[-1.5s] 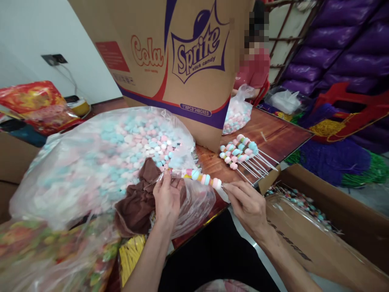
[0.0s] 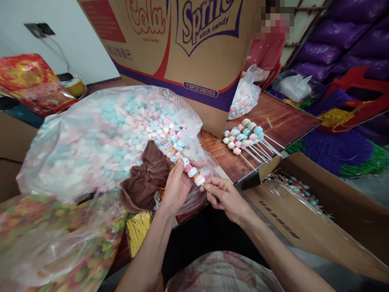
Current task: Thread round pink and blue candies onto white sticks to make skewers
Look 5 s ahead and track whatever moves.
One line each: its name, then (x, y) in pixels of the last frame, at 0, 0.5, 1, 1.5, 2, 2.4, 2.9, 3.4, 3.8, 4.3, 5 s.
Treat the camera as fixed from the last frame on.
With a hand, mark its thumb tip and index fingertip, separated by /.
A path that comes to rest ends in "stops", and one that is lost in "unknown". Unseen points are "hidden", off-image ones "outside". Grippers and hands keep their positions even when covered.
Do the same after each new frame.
pastel candy skewer on white stick: (193, 172) (195, 172) (190, 175) (187, 177) (187, 176) (191, 177) (186, 177) (185, 178) (185, 177) (183, 178) (181, 182)
clear printed candy wrapper: (179, 157) (177, 159) (174, 162) (169, 164) (167, 164) (172, 168) (171, 165) (169, 165) (171, 164) (166, 166) (167, 167)
left hand: (184, 155)/(190, 161) (185, 158)/(190, 162) (163, 149)/(176, 152) (166, 153)/(173, 159) (172, 158)/(180, 165) (176, 160)/(183, 165) (172, 160)/(183, 163) (169, 162)/(180, 163) (173, 161)/(183, 165) (177, 160)/(179, 163) (169, 161)/(174, 164)
right hand: (204, 183)/(205, 190) (213, 182)/(206, 184) (207, 186)/(203, 191) (202, 184)/(207, 195) (205, 185)/(199, 187) (205, 183)/(205, 192) (200, 189)/(198, 197) (198, 190)/(194, 198) (196, 188)/(197, 200) (195, 188)/(193, 195) (192, 194)/(182, 179)

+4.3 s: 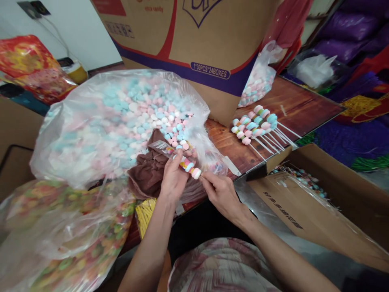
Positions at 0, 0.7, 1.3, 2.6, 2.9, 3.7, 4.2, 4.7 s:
clear printed candy wrapper: (172, 154) (173, 156) (176, 156) (177, 153) (175, 154) (176, 152) (182, 151) (182, 150)
left hand: (184, 148)/(185, 151) (175, 149)/(180, 152) (183, 147)/(187, 151) (180, 148)/(186, 152) (171, 144)/(181, 150) (181, 148)/(190, 149) (184, 147)/(192, 151) (199, 154)/(201, 157)
right hand: (202, 177)/(200, 184) (199, 183)/(188, 168) (197, 179)/(192, 163) (202, 177)/(199, 172) (201, 180)/(203, 184) (207, 175)/(205, 183) (199, 175)/(199, 184) (202, 172)/(203, 181)

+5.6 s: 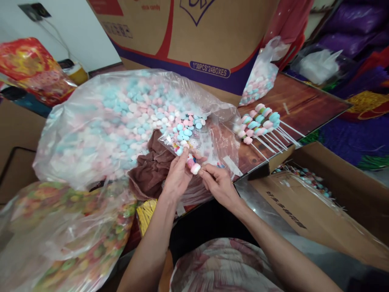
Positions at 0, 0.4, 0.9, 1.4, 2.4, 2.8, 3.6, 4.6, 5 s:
clear printed candy wrapper: (179, 149) (178, 154) (176, 159) (178, 160) (179, 161) (180, 160) (181, 153) (189, 151) (190, 153)
left hand: (190, 145)/(194, 151) (194, 148)/(197, 154) (168, 139)/(174, 149) (166, 138)/(176, 151) (173, 139)/(180, 152) (180, 141)/(186, 154) (193, 152)/(194, 155) (190, 162)/(190, 161) (191, 165)/(191, 167)
right hand: (200, 170)/(204, 181) (205, 168)/(201, 170) (198, 175)/(203, 185) (201, 179)/(202, 185) (202, 174)/(202, 184) (202, 172)/(197, 175) (198, 172)/(193, 177) (203, 167)/(199, 174) (204, 169)/(202, 177)

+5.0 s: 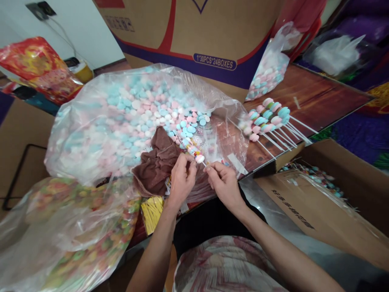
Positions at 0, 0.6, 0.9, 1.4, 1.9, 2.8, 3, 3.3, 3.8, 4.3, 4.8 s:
pastel candy skewer on white stick: (196, 154) (194, 153) (194, 154) (192, 154) (187, 156) (192, 152) (192, 153) (186, 155) (192, 152) (186, 157) (184, 158)
clear printed candy wrapper: (193, 150) (191, 148) (192, 150) (191, 151) (184, 154) (190, 149) (190, 151) (184, 153) (190, 150) (183, 154) (181, 155)
left hand: (194, 163)/(195, 165) (189, 162)/(190, 164) (189, 163)/(192, 162) (188, 165)/(192, 164) (190, 170)/(193, 172) (191, 165)/(193, 162) (190, 166)/(193, 164) (192, 167)/(194, 170) (178, 151)/(188, 157) (197, 148)/(193, 150) (194, 149)/(191, 150)
right hand: (208, 167)/(206, 175) (204, 170)/(201, 178) (205, 170)/(202, 176) (204, 173)/(192, 160) (202, 175)/(190, 163) (206, 169)/(199, 158) (205, 170)/(197, 158) (204, 171)/(194, 161) (205, 169)/(194, 159) (200, 176)/(190, 167) (204, 176)/(200, 180)

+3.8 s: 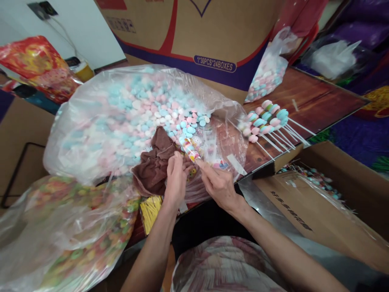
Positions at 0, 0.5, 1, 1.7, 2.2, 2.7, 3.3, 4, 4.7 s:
pastel candy skewer on white stick: (192, 152) (186, 158) (184, 158) (189, 152) (181, 150) (169, 169) (130, 186) (171, 164) (181, 161)
clear printed candy wrapper: (190, 150) (183, 154) (182, 156) (189, 151) (181, 150) (168, 167) (130, 183) (171, 161) (181, 157)
gold twist tie: hidden hidden hidden hidden hidden hidden hidden (165, 179) (176, 177)
left hand: (179, 152)/(188, 157) (197, 149)/(194, 150) (194, 149)/(192, 150) (192, 153)/(196, 156) (194, 160)/(199, 159) (175, 179)/(185, 183) (138, 194)/(138, 202) (170, 174)/(167, 177) (175, 173)/(175, 183)
right hand: (204, 170)/(194, 159) (200, 176)/(190, 167) (204, 177)/(200, 180) (202, 175)/(199, 180) (197, 175)/(196, 184) (182, 183)/(189, 198) (175, 176)/(171, 178) (170, 185)/(178, 184) (179, 177)/(186, 178)

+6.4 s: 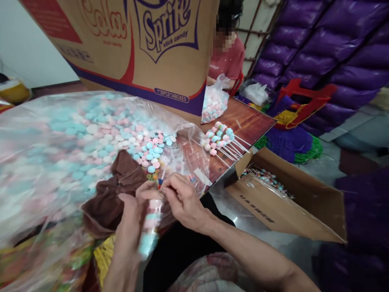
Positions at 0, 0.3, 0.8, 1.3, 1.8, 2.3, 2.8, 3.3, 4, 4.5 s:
pastel candy skewer on white stick: (151, 221) (172, 178) (238, 163) hidden hidden hidden hidden hidden hidden hidden
clear printed candy wrapper: (151, 225) (171, 176) (238, 164) hidden hidden hidden hidden hidden hidden hidden
gold twist tie: (160, 191) (182, 188) (240, 176) hidden hidden hidden hidden hidden hidden hidden
clear printed candy wrapper: hidden hidden hidden hidden hidden (184, 178) (194, 174) (196, 170) (182, 172) (177, 172)
left hand: (138, 189)/(156, 194) (184, 189)/(188, 195) (221, 182)/(220, 177) (175, 174)/(175, 163) (151, 172)/(152, 161) (178, 171)/(180, 165) (197, 167)/(199, 173) (199, 167)/(195, 167) (178, 165)/(174, 168) (164, 167)/(162, 169)
right hand: (165, 187)/(165, 195) (190, 186)/(185, 195) (244, 185)/(244, 185) (225, 173)/(222, 175) (184, 178)/(187, 178) (194, 175)/(191, 180) (203, 177)/(197, 181) (203, 170)/(202, 173) (198, 166)/(202, 180) (225, 146)/(224, 147)

